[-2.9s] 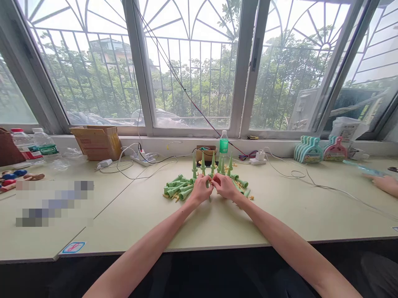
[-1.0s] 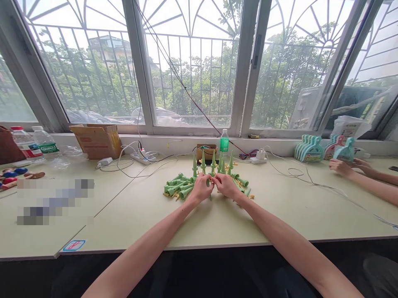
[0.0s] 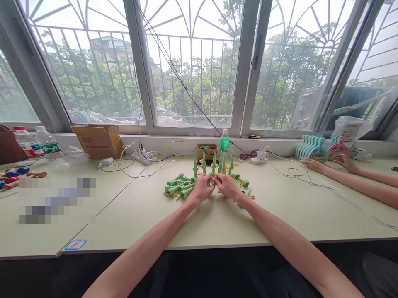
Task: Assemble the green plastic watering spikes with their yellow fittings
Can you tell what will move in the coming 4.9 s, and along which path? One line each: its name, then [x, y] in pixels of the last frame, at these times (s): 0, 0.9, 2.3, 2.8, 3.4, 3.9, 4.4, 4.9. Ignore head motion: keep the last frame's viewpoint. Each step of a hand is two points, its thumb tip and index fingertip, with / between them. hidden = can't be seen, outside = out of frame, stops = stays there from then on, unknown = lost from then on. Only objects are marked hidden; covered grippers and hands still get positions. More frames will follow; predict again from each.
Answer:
green plastic watering spike: [210, 188] [209, 188] [211, 176] [211, 176] [211, 175] [212, 175] [213, 183] [213, 182]
small yellow fitting: [212, 179] [212, 179] [217, 172] [218, 173] [218, 173] hidden hidden hidden
left hand: [214, 183]/[214, 183] [214, 182]/[214, 182] [216, 175]/[216, 171] [214, 177]/[212, 175] [215, 176]/[214, 175] [214, 178]/[212, 181] [214, 183]/[215, 184] [214, 186]/[213, 181]
right hand: [214, 179]/[216, 184] [214, 180]/[216, 183] [218, 172]/[219, 179] [219, 169]/[222, 178] [219, 170]/[222, 179] [216, 172]/[216, 175] [214, 177]/[214, 179] [215, 177]/[217, 180]

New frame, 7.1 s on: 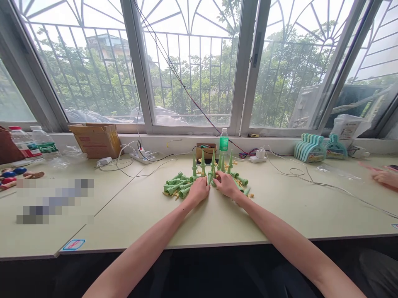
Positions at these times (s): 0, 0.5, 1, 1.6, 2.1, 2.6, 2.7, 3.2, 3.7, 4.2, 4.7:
green plastic watering spike: [210, 179] [210, 178] [210, 177] [208, 175] [207, 174] [204, 176] [204, 177] [204, 186] [205, 186] [205, 181] [206, 179]
left hand: [209, 185]/[207, 186] [207, 182]/[207, 186] [208, 181]/[207, 184] [205, 175]/[205, 180] [200, 170]/[201, 176] [197, 166]/[198, 173] [197, 166]/[197, 173] [204, 169]/[202, 175] [206, 170]/[205, 173] [208, 176]/[205, 181] [209, 183]/[207, 182]
right hand: [215, 179]/[214, 177] [214, 180]/[214, 178] [215, 180]/[214, 178] [215, 179]/[214, 173] [215, 180]/[213, 174] [217, 180]/[216, 176] [217, 181]/[216, 177] [216, 184]/[214, 179] [214, 186]/[211, 183] [224, 169]/[220, 169] [225, 168]/[221, 167]

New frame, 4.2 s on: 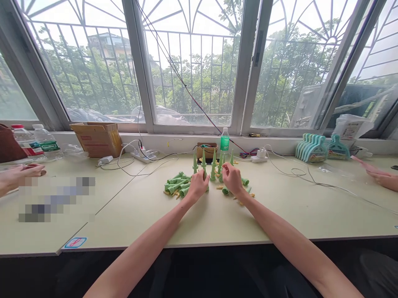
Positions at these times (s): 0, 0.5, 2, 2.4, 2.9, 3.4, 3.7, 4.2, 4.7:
left hand: [209, 175]/[205, 180] [210, 183]/[207, 181] [212, 184]/[208, 174] [212, 184]/[208, 175] [211, 183]/[207, 177] [211, 184]/[208, 178] [212, 185]/[210, 179] [211, 185]/[213, 182] [211, 176]/[207, 183]
right hand: [224, 169]/[221, 168] [226, 168]/[222, 167] [225, 170]/[221, 168] [224, 170]/[221, 169] [224, 170]/[221, 169] [224, 170]/[221, 169] [224, 170]/[221, 169] [219, 181]/[219, 184] [221, 187]/[218, 187]

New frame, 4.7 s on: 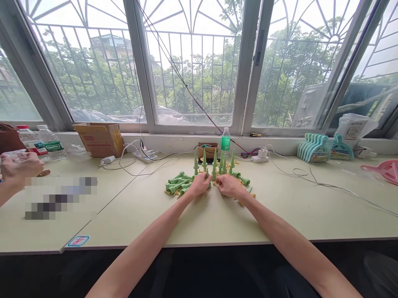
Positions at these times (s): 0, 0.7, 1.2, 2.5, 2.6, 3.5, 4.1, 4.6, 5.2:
right hand: [222, 187]/[219, 187] [222, 182]/[219, 181] [216, 180]/[215, 179] [215, 182]/[213, 173] [214, 182]/[213, 173] [215, 183]/[213, 175] [215, 182]/[214, 178] [214, 181]/[216, 184] [215, 180]/[216, 184]

